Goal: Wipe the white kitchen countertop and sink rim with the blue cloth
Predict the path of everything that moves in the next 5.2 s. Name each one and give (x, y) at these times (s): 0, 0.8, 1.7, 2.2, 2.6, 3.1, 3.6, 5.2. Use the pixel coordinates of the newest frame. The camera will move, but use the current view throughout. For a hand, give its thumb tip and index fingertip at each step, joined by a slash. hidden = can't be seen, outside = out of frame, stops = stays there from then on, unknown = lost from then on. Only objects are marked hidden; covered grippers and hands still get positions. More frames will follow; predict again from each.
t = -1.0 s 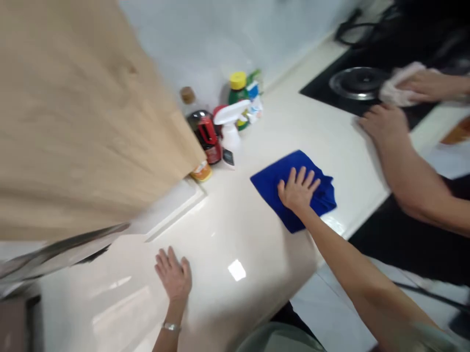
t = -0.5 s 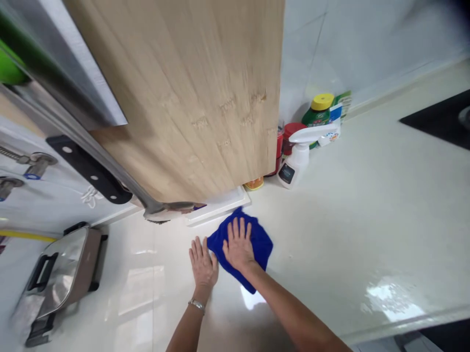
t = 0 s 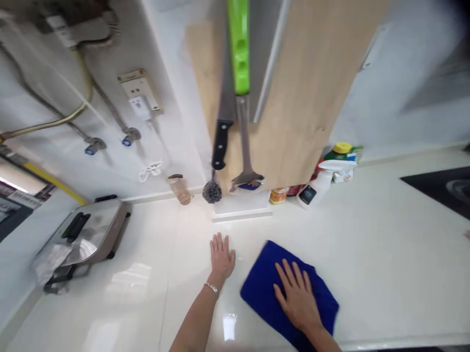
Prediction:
blue cloth: (288, 295) (193, 286) (176, 233) (145, 238) (141, 289) (192, 301) (188, 315) (86, 324)
left hand: (229, 253)/(227, 238) (121, 299)/(119, 287) (123, 302)/(120, 286) (123, 304)/(119, 288) (119, 305)/(109, 294) (164, 333)/(166, 322) (162, 341)/(166, 328) (103, 302)/(94, 295)
right hand: (277, 287)/(277, 264) (184, 281)/(187, 260) (169, 229)/(170, 217) (134, 242)/(133, 231) (130, 302)/(122, 285) (181, 307)/(174, 288) (180, 317)/(172, 296) unknown

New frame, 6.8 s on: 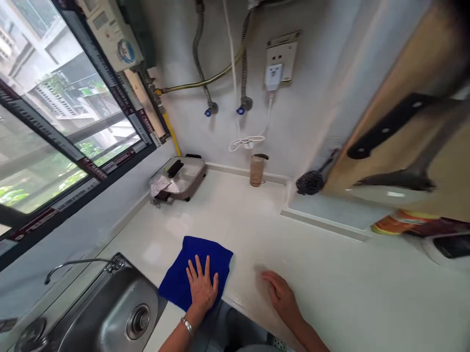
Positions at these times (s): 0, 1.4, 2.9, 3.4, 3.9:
blue cloth: (196, 275) hidden (221, 203) (223, 183) (230, 180)
right hand: (271, 286)/(262, 279) outside unknown

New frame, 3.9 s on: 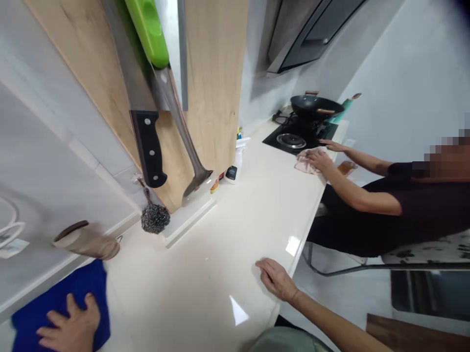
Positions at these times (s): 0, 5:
blue cloth: (62, 313) (38, 350)
left hand: (87, 301)/(67, 300) (61, 312)/(29, 325)

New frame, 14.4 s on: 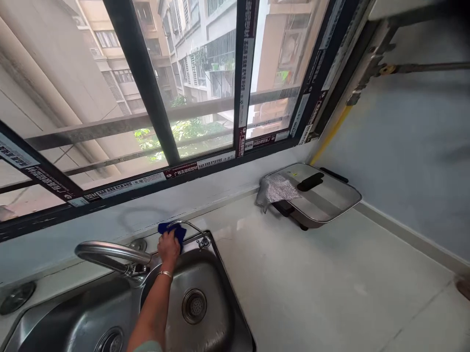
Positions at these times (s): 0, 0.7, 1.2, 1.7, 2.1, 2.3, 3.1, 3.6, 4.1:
blue cloth: (172, 235) (204, 221) (178, 242) (282, 282) outside outside outside outside hidden
left hand: (174, 238)/(175, 231) (199, 226)/(206, 224) (177, 247)/(176, 238) (295, 288)/(298, 277) outside outside outside outside outside

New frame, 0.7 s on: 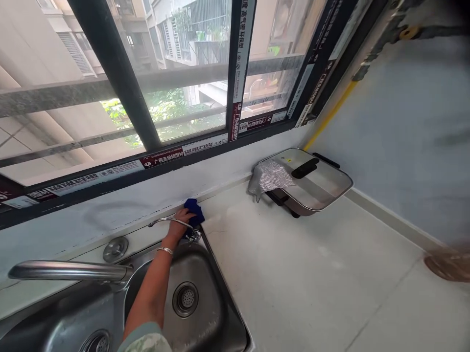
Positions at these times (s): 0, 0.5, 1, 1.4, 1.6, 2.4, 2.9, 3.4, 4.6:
blue cloth: (192, 213) (164, 239) (275, 273) outside outside outside outside hidden outside
left hand: (187, 219)/(195, 216) (163, 245)/(162, 234) (289, 277)/(291, 266) outside outside outside outside outside (345, 302)/(328, 271)

